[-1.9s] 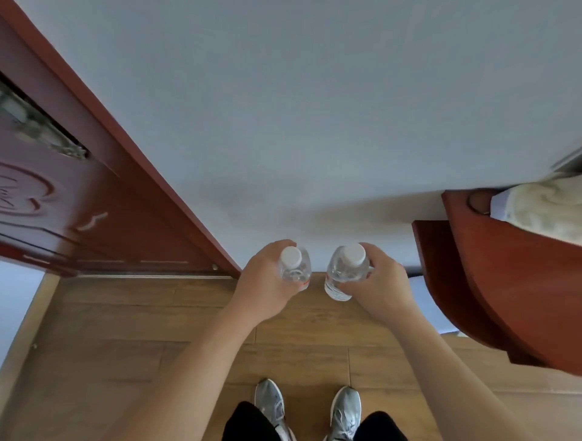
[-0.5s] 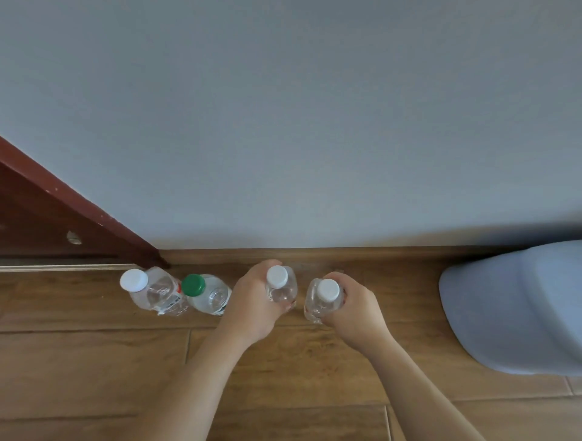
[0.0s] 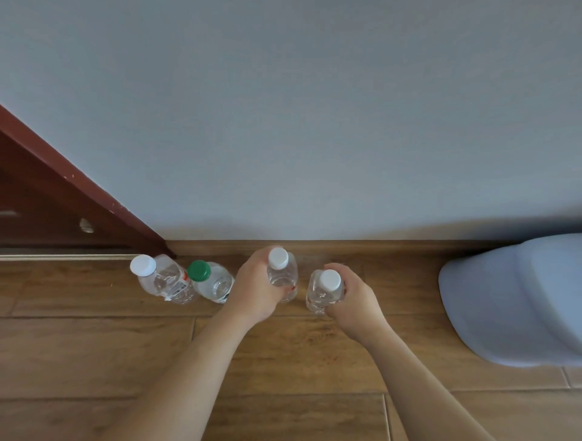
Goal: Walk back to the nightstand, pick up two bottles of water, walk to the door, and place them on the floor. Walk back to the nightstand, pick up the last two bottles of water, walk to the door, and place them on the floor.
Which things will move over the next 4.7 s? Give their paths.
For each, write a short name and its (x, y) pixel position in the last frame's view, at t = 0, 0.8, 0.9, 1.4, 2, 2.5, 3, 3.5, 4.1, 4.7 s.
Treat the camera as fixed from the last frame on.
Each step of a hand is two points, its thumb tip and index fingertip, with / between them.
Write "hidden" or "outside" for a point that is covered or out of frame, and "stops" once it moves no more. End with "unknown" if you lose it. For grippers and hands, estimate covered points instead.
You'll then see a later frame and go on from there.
clear water bottle with white cap and red label: (283, 272) (281, 284) (281, 284) (281, 284) (281, 284) (281, 284) (281, 284) (281, 284) hidden hidden
left hand: (292, 284)/(287, 252) (305, 275)/(280, 222) (302, 261)/(277, 211) unknown
right hand: (323, 302)/(323, 269) (358, 286)/(348, 236) (368, 281)/(355, 224) unknown

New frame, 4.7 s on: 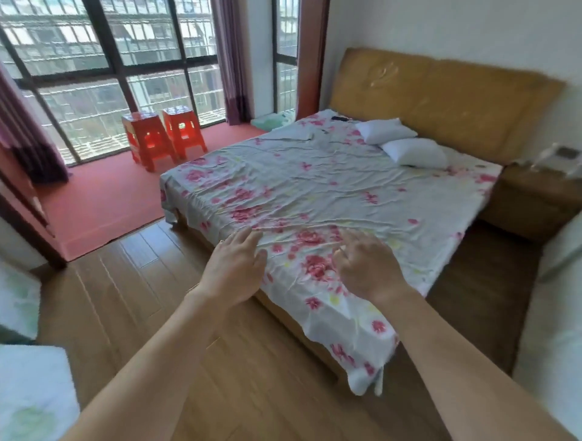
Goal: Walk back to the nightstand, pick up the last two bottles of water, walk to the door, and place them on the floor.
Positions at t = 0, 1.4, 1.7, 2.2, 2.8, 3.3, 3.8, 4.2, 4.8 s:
left hand: (264, 245)/(261, 225) (497, 202)/(492, 190) (513, 188)/(511, 180) (547, 181)/(544, 174) (574, 156)/(568, 152) (572, 132)/(568, 128) outside outside outside
right hand: (337, 247)/(340, 228) (579, 230)/outside outside outside outside outside outside outside outside

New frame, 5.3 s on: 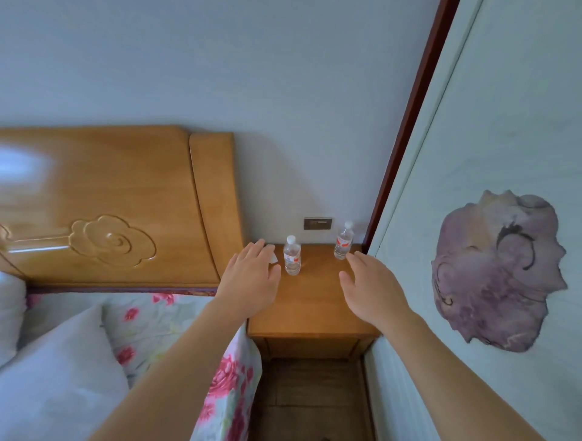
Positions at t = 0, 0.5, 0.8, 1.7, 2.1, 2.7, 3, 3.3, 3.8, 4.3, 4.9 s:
clear water bottle with white cap and red label: (292, 256) (292, 256) (292, 256) (291, 251) (291, 249) (285, 214) (273, 201) (249, 189) (182, 206) outside hidden
clear water bottle with white cap and red label: (344, 241) (344, 241) (344, 241) (344, 239) (343, 243) (334, 225) (322, 214) (298, 194) (241, 194) (102, 253) outside
left hand: (278, 259)/(273, 237) (279, 215)/(274, 200) (293, 221)/(280, 205) (302, 249)/(289, 240) (300, 245)/(290, 240) (295, 212)/(285, 204) (281, 199)/(272, 189) (257, 185)/(247, 176) (192, 194)/(179, 197) (6, 309)/outside unknown
right hand: (340, 270)/(346, 251) (325, 220)/(330, 211) (326, 220)/(337, 209) (334, 235)/(344, 231) (334, 240)/(342, 234) (325, 219)/(334, 213) (310, 205)/(321, 200) (286, 186)/(297, 183) (230, 191)/(239, 179) (80, 266)/(83, 236) outside

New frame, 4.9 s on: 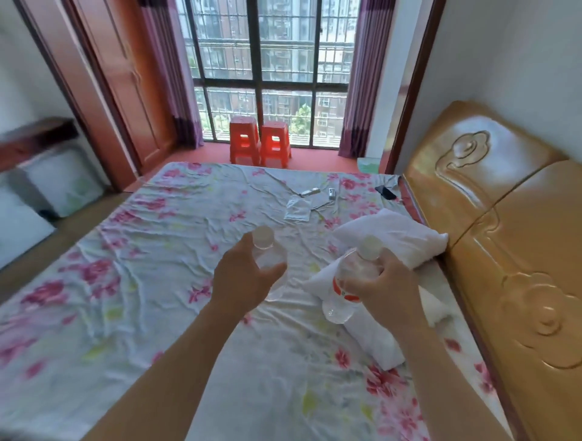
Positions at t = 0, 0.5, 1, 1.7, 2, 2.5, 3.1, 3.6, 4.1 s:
clear water bottle with white cap and red label: (269, 262) (143, 270) outside outside outside outside outside outside outside
clear water bottle with white cap and red label: (351, 279) (240, 243) (50, 318) outside outside outside outside outside outside
left hand: (287, 264)/(265, 242) (166, 267)/(138, 254) outside outside outside outside outside outside outside
right hand: (343, 280)/(360, 264) (231, 251)/(236, 224) (36, 333)/(29, 290) outside outside outside outside outside outside

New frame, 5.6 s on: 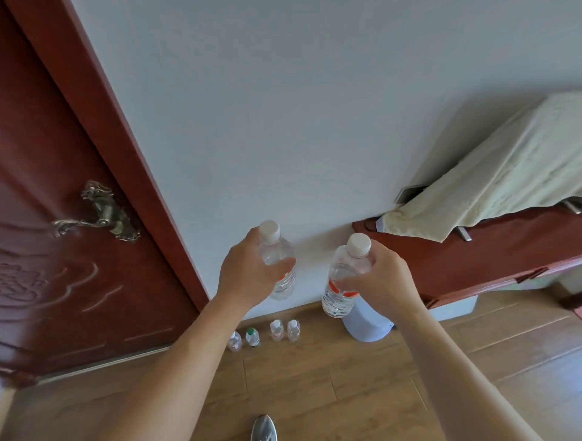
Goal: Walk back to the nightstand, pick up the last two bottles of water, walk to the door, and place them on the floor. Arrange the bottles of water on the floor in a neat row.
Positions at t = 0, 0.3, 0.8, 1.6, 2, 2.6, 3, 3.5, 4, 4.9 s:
clear water bottle with white cap and red label: (277, 259) (294, 244) (298, 252) (305, 305) (313, 316) (317, 327) stops
clear water bottle with white cap and red label: (346, 275) (347, 259) (340, 266) (333, 306) (333, 321) (334, 327) (335, 328) stops
left hand: (293, 256)/(275, 237) (316, 228)/(300, 211) (328, 228)/(312, 216) (317, 303)/(310, 292) (320, 318)/(316, 309) (320, 326)/(317, 314) (319, 329)/(315, 314) (324, 322)/(315, 305) (293, 305)/(288, 288) (267, 320)/(263, 306)
right hand: (340, 280)/(348, 259) (347, 242)/(353, 224) (351, 238)/(352, 223) (327, 302)/(328, 293) (326, 318)/(327, 309) (325, 327)/(328, 315) (327, 329)/(329, 315) (329, 321)/(331, 306) (300, 296)/(300, 283) (276, 318)/(272, 304)

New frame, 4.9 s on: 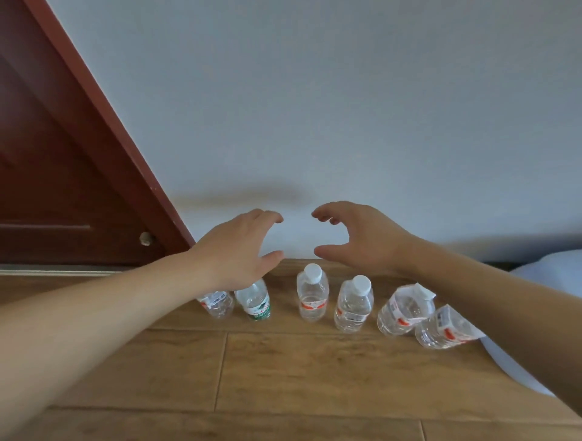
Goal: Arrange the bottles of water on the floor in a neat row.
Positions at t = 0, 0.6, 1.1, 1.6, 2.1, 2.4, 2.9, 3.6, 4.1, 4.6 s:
clear water bottle with white cap: (216, 303) (216, 303) (209, 293) (201, 301) (186, 311) (185, 317) (188, 322) (189, 317) (190, 312) (213, 299)
water bottle with green cap and green label: (254, 299) (254, 299) (246, 295) (243, 297) (209, 289) (196, 282) (190, 270) (189, 266) (185, 265) (182, 245)
left hand: (285, 247)/(283, 212) (194, 282)/(194, 262) (198, 281)/(206, 267) (187, 289)/(197, 277) (170, 299)/(182, 289) (166, 307)/(180, 297) (167, 311)/(183, 303) (171, 304)/(187, 296) (176, 304)/(183, 290) (201, 286)/(211, 270)
right hand: (315, 247)/(311, 209) (231, 270)/(226, 241) (238, 286)/(225, 274) (246, 285)/(226, 282) (208, 275)/(203, 269) (193, 269)/(192, 264) (193, 257)/(191, 254) (193, 252)/(193, 248) (192, 252)/(195, 242) (223, 260)/(226, 244)

